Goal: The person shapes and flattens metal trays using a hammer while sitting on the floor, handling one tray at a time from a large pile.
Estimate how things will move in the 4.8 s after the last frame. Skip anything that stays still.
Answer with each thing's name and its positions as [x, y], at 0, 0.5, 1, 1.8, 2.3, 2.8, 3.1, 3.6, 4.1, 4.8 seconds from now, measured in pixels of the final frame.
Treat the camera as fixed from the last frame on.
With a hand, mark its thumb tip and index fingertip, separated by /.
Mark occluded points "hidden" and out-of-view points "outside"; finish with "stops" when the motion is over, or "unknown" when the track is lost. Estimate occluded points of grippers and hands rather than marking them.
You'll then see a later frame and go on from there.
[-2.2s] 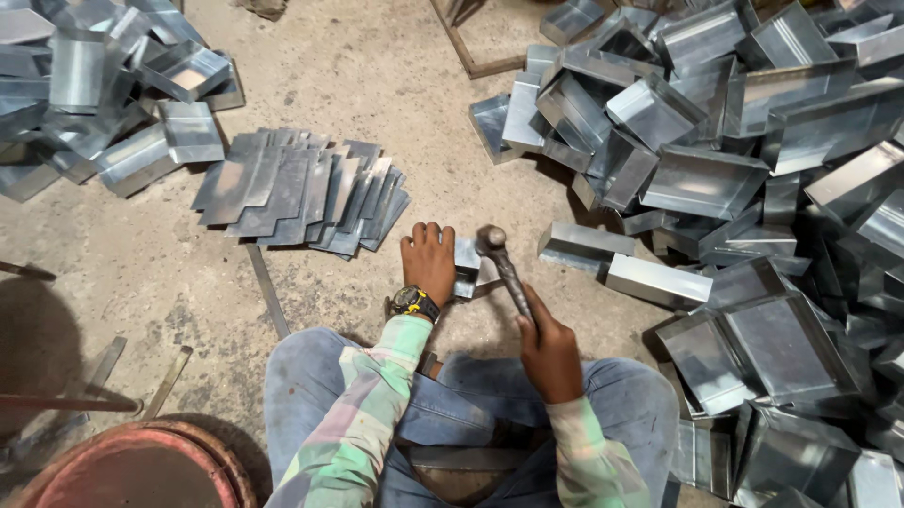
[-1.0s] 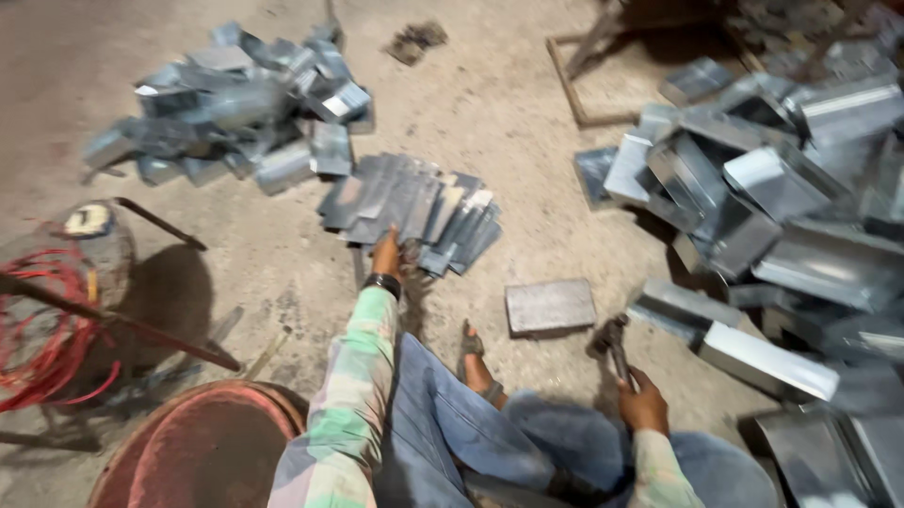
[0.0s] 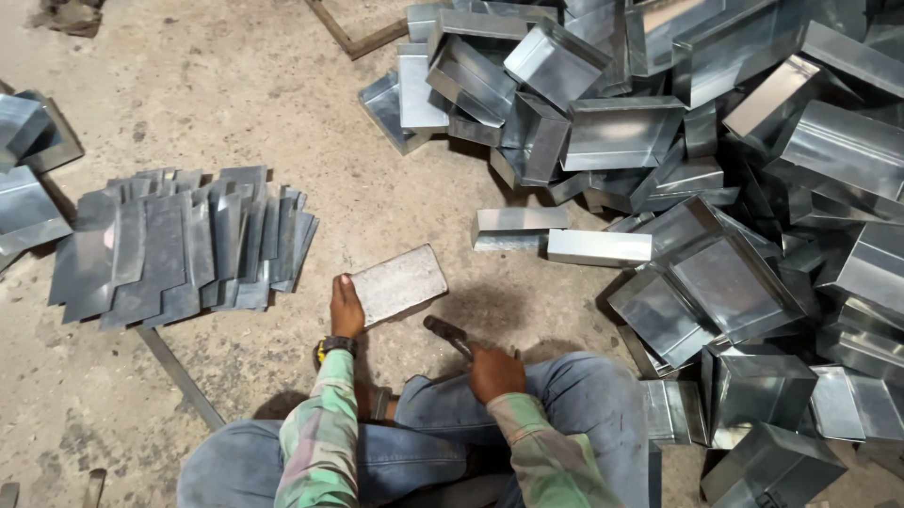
ball-peen hammer: [455, 337] [465, 341] [466, 339] [474, 337] [489, 309] [491, 286] [485, 283] [477, 275] [471, 266] [494, 260]
sheet-metal tray: [520, 229] [520, 229] [509, 255] [409, 289] [405, 272] [405, 263] [405, 258] [407, 266] [410, 280] [419, 280]
left hand: [346, 278]/[351, 276] [496, 240]/[506, 205] [477, 238]/[481, 234] [367, 273]/[364, 264] [407, 265]/[374, 236] [407, 258]/[377, 229] [406, 261]/[376, 229] [409, 272]/[378, 234] [412, 283]/[382, 241] [401, 262]/[393, 264]
right hand: [472, 363]/[471, 348] [476, 361]/[470, 344] [485, 361]/[481, 340] [485, 352]/[489, 343] [508, 335]/[514, 327] [481, 332]/[496, 301] [486, 329]/[499, 309] [484, 325]/[493, 299] [477, 302]/[484, 278] [502, 300]/[510, 282]

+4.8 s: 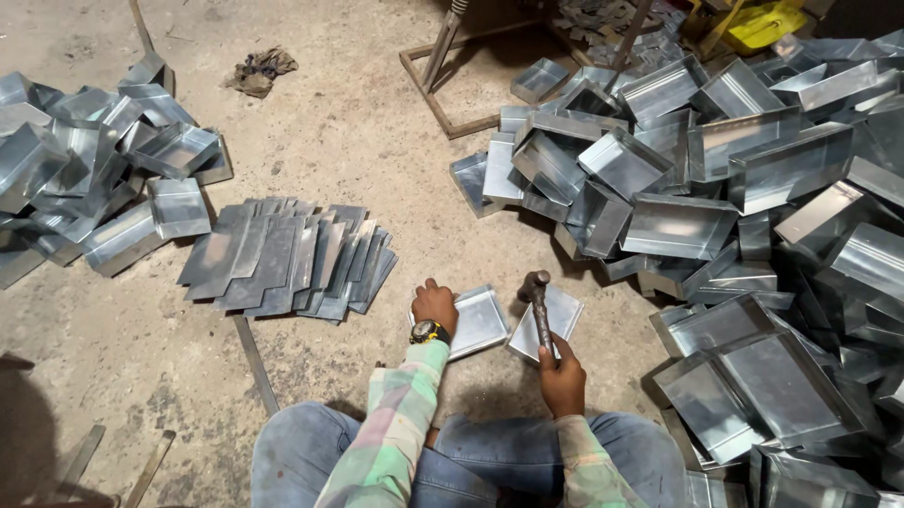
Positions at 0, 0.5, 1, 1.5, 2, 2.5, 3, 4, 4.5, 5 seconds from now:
ball-peen hammer: [540, 310] [543, 304] [550, 301] [524, 319] [523, 312] [517, 330] [553, 309] [523, 321] [612, 317] [533, 320]
sheet-metal tray: [462, 322] [467, 297] [453, 294] [452, 298] [452, 305] [452, 318] [438, 318] [440, 330] [429, 325] [431, 326]
rectangular steel anvil block: [458, 319] [458, 319] [458, 319] [458, 319] [455, 331] [454, 350] [446, 346] stops
left hand: [452, 299]/[444, 300] [477, 309]/[462, 301] [463, 289]/[442, 261] [456, 298]/[437, 266] [424, 328]/[421, 318] [417, 340]/[417, 330] [399, 312]/[371, 298] [431, 304]/[434, 304] [446, 333]/[436, 313] [439, 326]/[436, 312]
right hand: [542, 348]/[552, 334] [546, 347]/[555, 329] [545, 355]/[557, 329] [523, 358]/[530, 353] [517, 320]/[513, 325] [507, 342]/[508, 349] [531, 341]/[534, 334] [522, 346]/[533, 324] [583, 358]/[604, 317] [529, 348]/[543, 317]

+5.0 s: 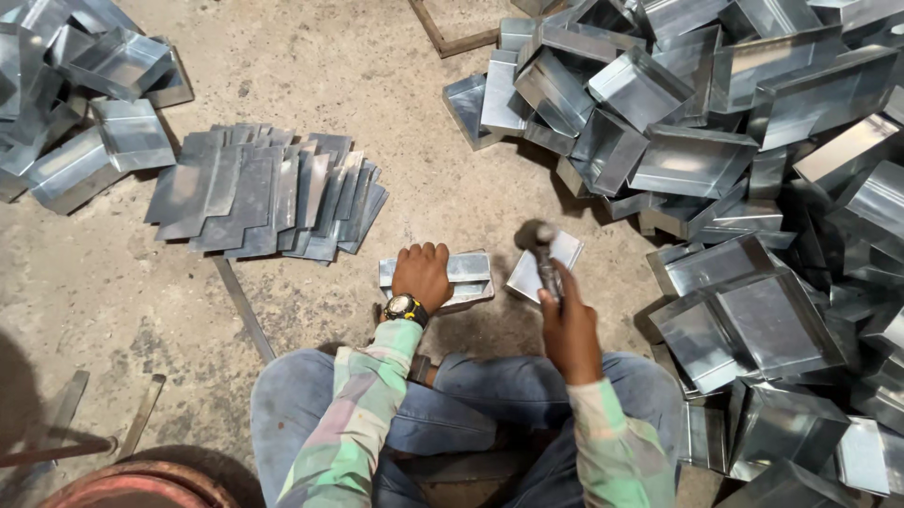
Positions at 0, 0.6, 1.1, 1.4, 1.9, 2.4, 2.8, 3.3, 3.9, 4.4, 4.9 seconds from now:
ball-peen hammer: [545, 265] [527, 271] [543, 276] [503, 291] [454, 289] [534, 271] [502, 263] [530, 268] [527, 271] [501, 290] [510, 285]
sheet-metal tray: [435, 274] [438, 273] [446, 281] [450, 274] [472, 263] [435, 277] [434, 271] [447, 268] [435, 286] stops
left hand: [443, 273]/[440, 259] [448, 278]/[442, 259] [404, 281]/[381, 260] [435, 292]/[419, 272] [438, 289]/[418, 266] [431, 261]/[430, 254] [429, 256]/[428, 251] [414, 274]/[403, 253] [441, 288]/[433, 273] [433, 281]/[430, 270] [434, 286]/[430, 266]
right hand: [542, 294]/[555, 262] [527, 303]/[531, 274] [536, 310]/[539, 283] [490, 321]/[491, 303] [467, 317]/[476, 294] [518, 314]/[538, 267] [500, 305]/[513, 260] [528, 299]/[540, 269] [518, 320]/[520, 293] stops

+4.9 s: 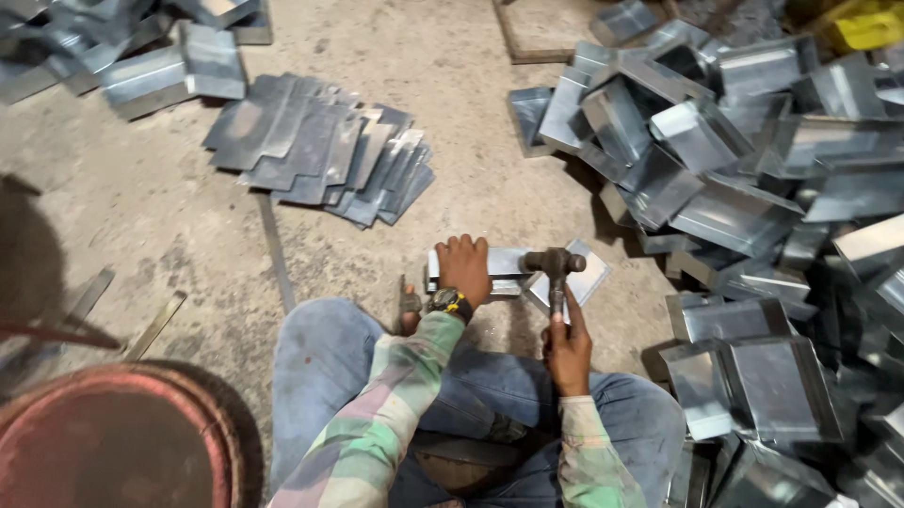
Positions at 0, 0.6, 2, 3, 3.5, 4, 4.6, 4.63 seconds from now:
ball-peen hammer: [557, 284] [614, 291] [604, 300] [584, 296] [565, 291] [543, 284] [554, 284] [557, 288]
sheet-metal tray: [480, 268] [328, 78] hidden hidden hidden hidden hidden hidden
sheet-metal tray: [569, 278] [569, 278] [595, 271] [496, 281] [494, 251] [490, 239] [486, 248] [487, 253]
left hand: [479, 269]/[479, 248] [326, 123]/[333, 125] [590, 324]/[569, 286] [451, 246]/[428, 260] [504, 260]/[479, 220] [503, 245]/[483, 207] [502, 260]/[481, 216] [501, 264]/[480, 218]
right hand: [555, 315]/[565, 289] [603, 314]/[617, 293] [595, 323]/[613, 309] [576, 317]/[593, 298] [561, 314]/[576, 293] [547, 310]/[563, 286] stops

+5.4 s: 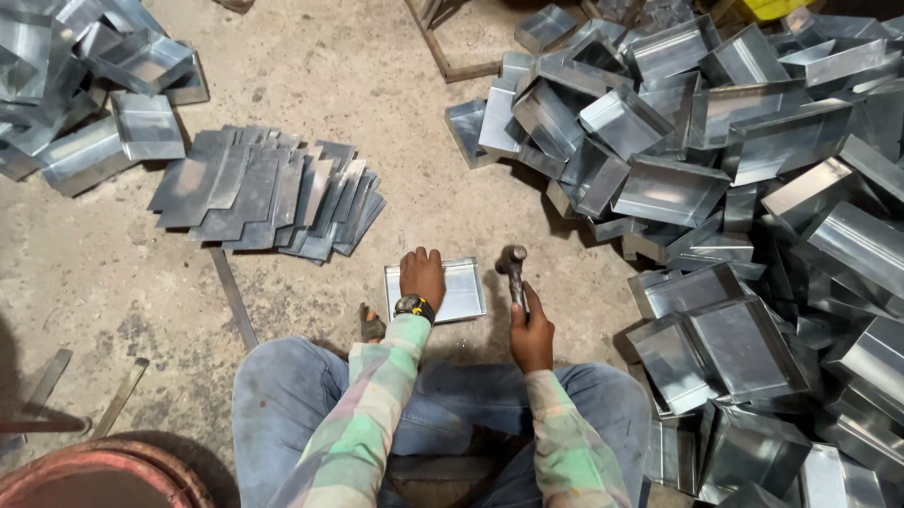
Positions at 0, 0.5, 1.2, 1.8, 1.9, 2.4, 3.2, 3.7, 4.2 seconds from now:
ball-peen hammer: [516, 281] [524, 284] [513, 292] [499, 281] [497, 278] [534, 289] [539, 274] [560, 286] [485, 290]
sheet-metal tray: [435, 291] [439, 276] [438, 259] [440, 297] [438, 292] [435, 269] [431, 278] [445, 280] [453, 282]
left hand: [441, 274]/[433, 258] [456, 288]/[435, 251] [456, 276]/[433, 229] [454, 317]/[436, 265] [451, 312]/[435, 263] [429, 261]/[434, 254] [441, 285]/[436, 260] [415, 288]/[399, 264] [412, 308]/[398, 280]
right hand: [516, 306]/[525, 284] [525, 309]/[536, 286] [515, 323]/[526, 297] [503, 307]/[513, 276] [500, 309]/[508, 281] [532, 315]/[543, 289] [535, 305]/[545, 271] [552, 322]/[568, 288] [483, 326]/[492, 300]

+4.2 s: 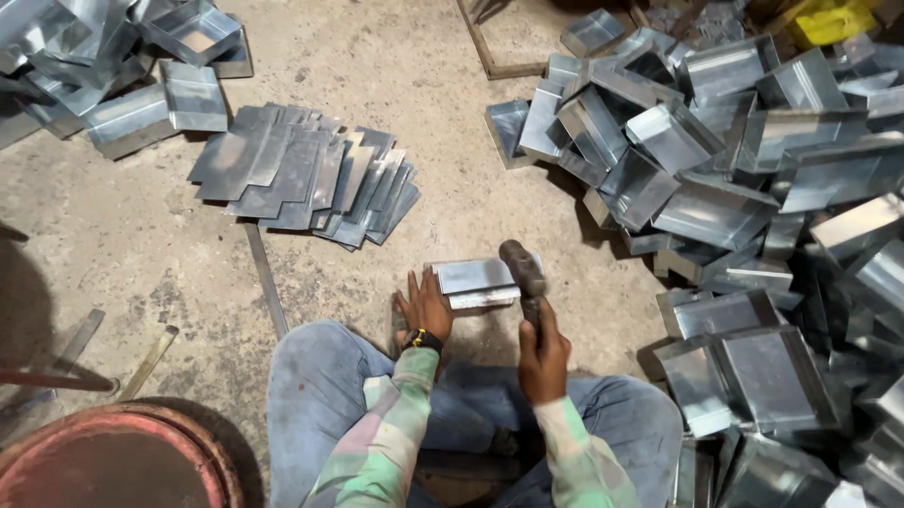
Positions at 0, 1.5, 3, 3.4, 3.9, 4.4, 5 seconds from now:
ball-peen hammer: [528, 289] [589, 279] [537, 292] [531, 298] [551, 295] [675, 312] [655, 291]
sheet-metal tray: [483, 278] [473, 278] [455, 282] [459, 284] [470, 282] [506, 280] [512, 278]
left hand: [442, 298]/[431, 269] [472, 265]/[473, 256] [462, 276]/[461, 269] [465, 277]/[465, 268] [426, 296]/[405, 274] [469, 304]/[452, 276] [468, 299]/[456, 276]
right hand: [523, 325]/[534, 300] [565, 325]/[584, 290] [537, 326]/[549, 294] [530, 331]/[540, 300] [545, 329]/[560, 297] [607, 333]/[607, 298] [576, 310]/[589, 284]

